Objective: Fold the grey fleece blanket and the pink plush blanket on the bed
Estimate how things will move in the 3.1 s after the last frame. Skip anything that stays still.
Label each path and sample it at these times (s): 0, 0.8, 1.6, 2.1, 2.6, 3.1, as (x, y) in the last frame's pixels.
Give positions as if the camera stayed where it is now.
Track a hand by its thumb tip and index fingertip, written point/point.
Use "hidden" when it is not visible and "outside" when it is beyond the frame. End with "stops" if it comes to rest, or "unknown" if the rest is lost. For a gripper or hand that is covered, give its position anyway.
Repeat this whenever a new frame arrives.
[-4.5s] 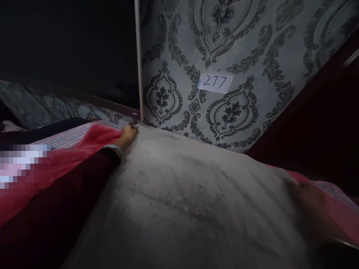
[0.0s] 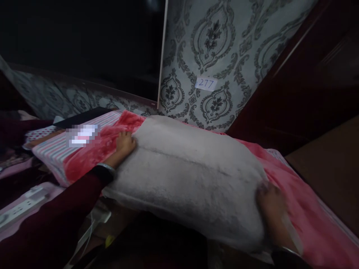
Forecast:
grey fleece blanket: (190, 170) (183, 164) (181, 158) (190, 167) (192, 168) (188, 164)
left hand: (138, 140)/(135, 135) (139, 135)/(138, 131) (185, 149)/(184, 142) (161, 128)/(161, 123) (156, 122)/(153, 118) (173, 155)/(175, 147)
right hand: (254, 182)/(261, 177) (271, 191)/(274, 186) (250, 157)/(252, 153) (238, 151)/(239, 147) (243, 150)/(244, 149) (201, 163)/(198, 154)

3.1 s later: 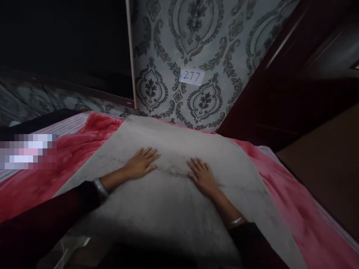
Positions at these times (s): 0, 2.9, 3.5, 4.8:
left hand: (156, 167)/(160, 156) (102, 158)/(109, 149) (96, 150)/(100, 147) (107, 156)/(110, 154)

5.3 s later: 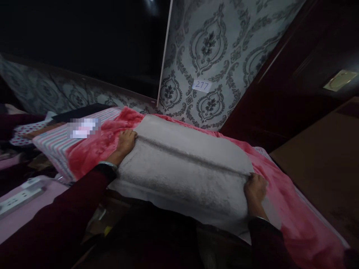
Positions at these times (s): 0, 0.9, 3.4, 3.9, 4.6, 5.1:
grey fleece blanket: (187, 164) (182, 162) (177, 158) (191, 170) (190, 167) (183, 164)
right hand: (251, 178)/(247, 174) (248, 180)/(247, 175) (266, 197)/(264, 189) (230, 205)/(229, 188) (201, 181)/(199, 172) (239, 188)/(240, 181)

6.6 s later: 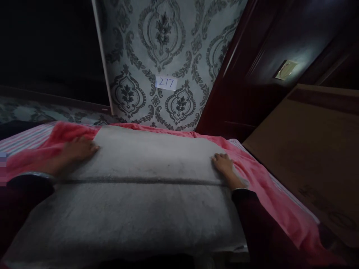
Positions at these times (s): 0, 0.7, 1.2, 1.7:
grey fleece blanket: (151, 183) (158, 188) (160, 189) (164, 189)
left hand: (99, 146)/(95, 144) (116, 139)/(115, 134) unknown
right hand: (212, 157)/(213, 155) (205, 150)/(206, 145) unknown

